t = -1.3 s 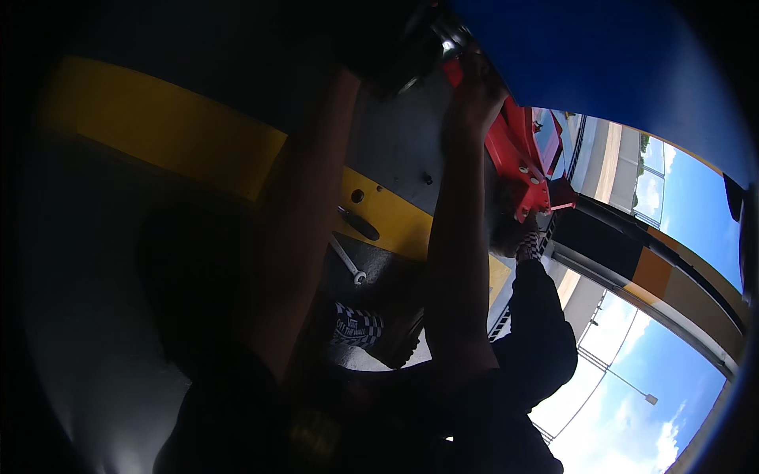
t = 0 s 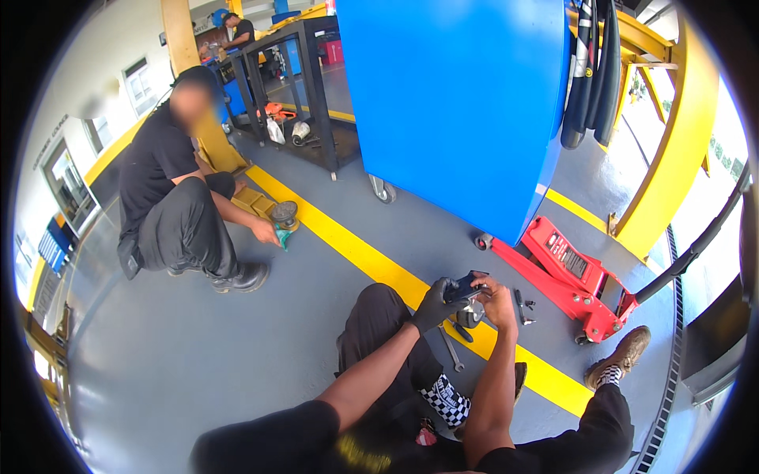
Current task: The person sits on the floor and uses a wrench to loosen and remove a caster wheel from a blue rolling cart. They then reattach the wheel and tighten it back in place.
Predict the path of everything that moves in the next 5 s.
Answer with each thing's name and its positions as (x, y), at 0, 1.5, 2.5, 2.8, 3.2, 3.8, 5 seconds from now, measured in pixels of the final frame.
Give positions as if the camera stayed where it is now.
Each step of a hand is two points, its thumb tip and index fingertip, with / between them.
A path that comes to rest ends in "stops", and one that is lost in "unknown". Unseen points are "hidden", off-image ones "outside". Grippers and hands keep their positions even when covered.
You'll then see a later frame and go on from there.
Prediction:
caster wheel with mounting bracket: (465, 296) (510, 329) (502, 323) (513, 333) stops
left hand: (466, 303)/(456, 287) (459, 288)/(458, 286) (443, 304)/(442, 296) (434, 299)/(434, 288) (454, 292)/(454, 288) (305, 376)/(302, 363) (316, 395)/(310, 379)
right hand: (478, 299)/(474, 286) (521, 306)/(524, 305) (492, 328)/(494, 319) (489, 297)/(492, 295) (519, 303)/(521, 305) (539, 309)/(540, 313) (571, 313)/(569, 311)

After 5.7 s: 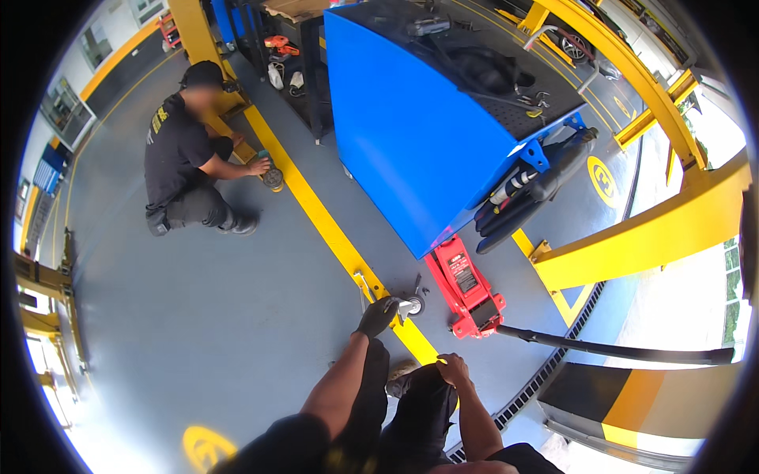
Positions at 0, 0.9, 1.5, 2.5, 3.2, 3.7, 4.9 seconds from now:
red step ladder: hidden (574, 103) (574, 103) (574, 103) (574, 103) (574, 103) (601, 117)
left hand: (395, 306)/(395, 301) (536, 362)/(524, 357) (503, 404)/(483, 407) (589, 387)/(583, 386) (590, 325)/(585, 325) (639, 237)/(632, 232) (638, 187)/(632, 188)
right hand: (437, 365)/(438, 356) (611, 435)/(608, 432) (698, 349)/(697, 339) (699, 185)/(692, 182) (662, 133)/(655, 132) (629, 98)/(626, 94) (639, 122)/(641, 127)

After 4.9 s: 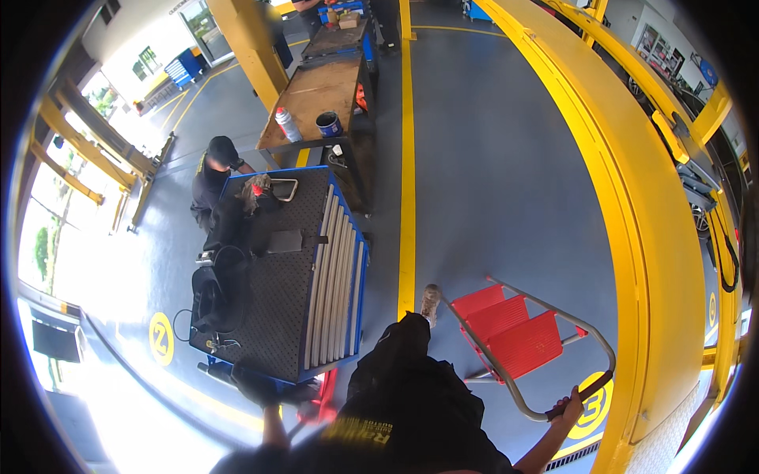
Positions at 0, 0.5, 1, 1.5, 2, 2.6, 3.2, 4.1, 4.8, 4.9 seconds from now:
red step ladder: (516, 338) (532, 364) (457, 341) hidden hidden hidden hidden hidden hidden hidden
bunch of keys with yellow tag: (221, 342) (221, 342) (221, 342) (221, 342) (257, 363) (316, 303) (325, 285) (324, 300) (315, 284) (313, 283)
left hand: (242, 370)/(239, 364) (244, 376)/(237, 374) (251, 394)/(246, 387) (240, 382)/(237, 385) (260, 377)/(258, 386) (322, 323)/(323, 316) (297, 364)/(284, 364) (315, 359)/(287, 361) (309, 353)/(280, 352) (310, 353)/(281, 352)
right hand: (576, 387)/(569, 396) (574, 419)/(578, 428) (405, 243)/(407, 230) (331, 295)/(327, 288) (350, 323)/(343, 319) (332, 309)/(336, 305) (334, 281)/(341, 281) (329, 272)/(331, 282) (326, 281)/(328, 269) (329, 282)/(331, 267)

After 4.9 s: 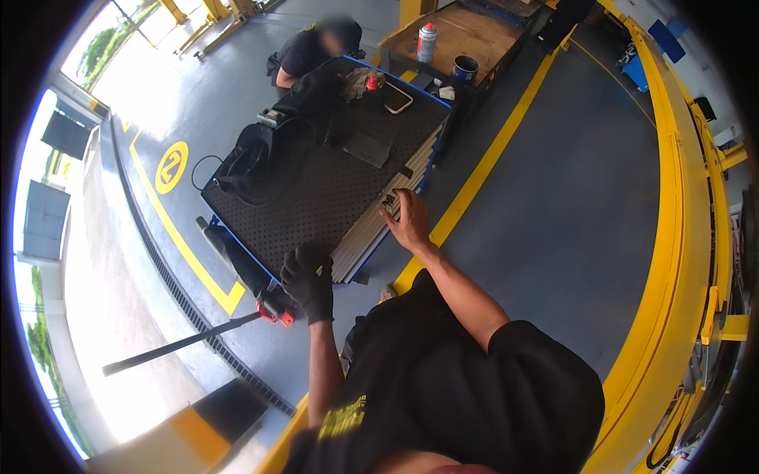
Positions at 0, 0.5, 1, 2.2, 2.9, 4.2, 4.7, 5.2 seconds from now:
cardboard-topped utility cart: (457, 45) (457, 45) (457, 45) (446, 66) (484, 81) (539, 78) (540, 74) (538, 69)
left hand: (328, 261)/(302, 246) (317, 252)/(314, 247) (438, 187)/(439, 183) (404, 161)/(397, 156) (426, 166)/(421, 164) (499, 126)/(498, 130) (511, 110)/(511, 118) (522, 103)/(522, 110)
right hand: (386, 205)/(397, 193) (494, 194)/(490, 197) (519, 154)/(515, 155) (481, 69)/(480, 76) (529, 102)/(527, 109) (563, 117)/(562, 117) (568, 108)/(567, 105) (572, 100)/(571, 98)

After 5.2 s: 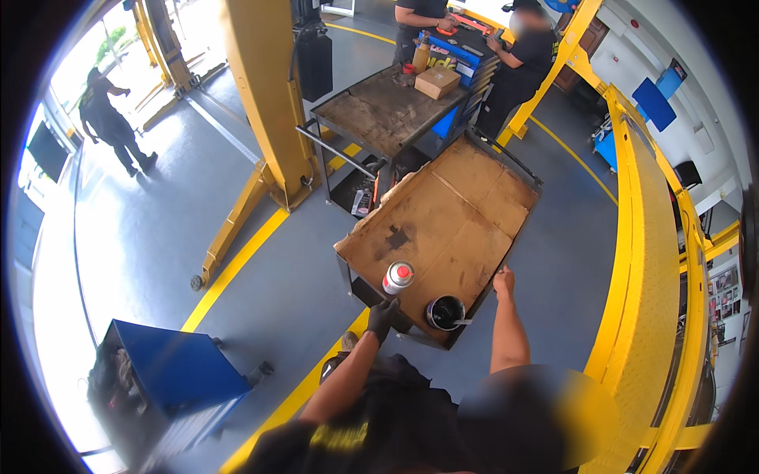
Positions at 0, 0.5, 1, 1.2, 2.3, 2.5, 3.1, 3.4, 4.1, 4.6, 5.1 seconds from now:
cardboard-topped utility cart: (439, 235) (452, 202) (453, 218) (465, 218) (379, 290) stops
dark wheel chock block: (261, 372) (261, 372) (261, 372) (261, 372) (261, 372) (261, 372) (261, 372) (261, 372) (274, 385) (284, 394) (289, 397)
left hand: (392, 301)/(393, 308) (414, 268)/(414, 278) (416, 279)/(405, 276) (371, 329)/(364, 328) outside outside (250, 456)/(239, 447) (250, 420)/(236, 413) (245, 401)/(237, 396) (253, 417)/(239, 412) (285, 411)/(277, 400)
right hand: (496, 271)/(499, 265) (509, 243)/(509, 237) (505, 248)/(502, 248) (524, 243)/(520, 243) (333, 354)/(334, 350) (336, 374)/(337, 368) (287, 404)/(286, 394) (280, 397)/(274, 384) (270, 381)/(263, 375) (301, 395)/(292, 384) (318, 394)/(307, 383)

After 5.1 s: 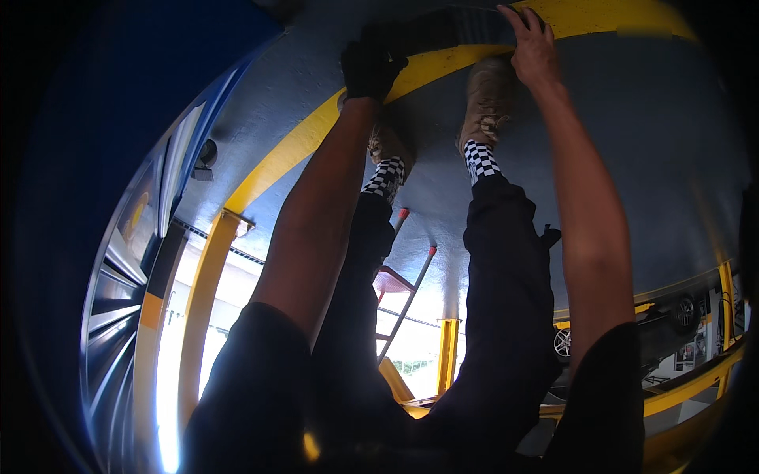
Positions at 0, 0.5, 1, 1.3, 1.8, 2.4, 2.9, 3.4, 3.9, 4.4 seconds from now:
small dark bottle with red nozzle: hidden hidden hidden hidden hidden hidden outside (72, 393) hidden hidden
left hand: (407, 63)/(390, 31) (319, 282)/(314, 256) (269, 318)/(271, 305) (273, 313)/(276, 306) (216, 334)/(215, 326) (107, 387)/(100, 382) (134, 459)/(102, 457) (73, 397)/(67, 386) (54, 369)/(49, 358) unknown
right hand: (533, 49)/(514, 9) (566, 228)/(569, 209) (586, 467)/(606, 445) unknown

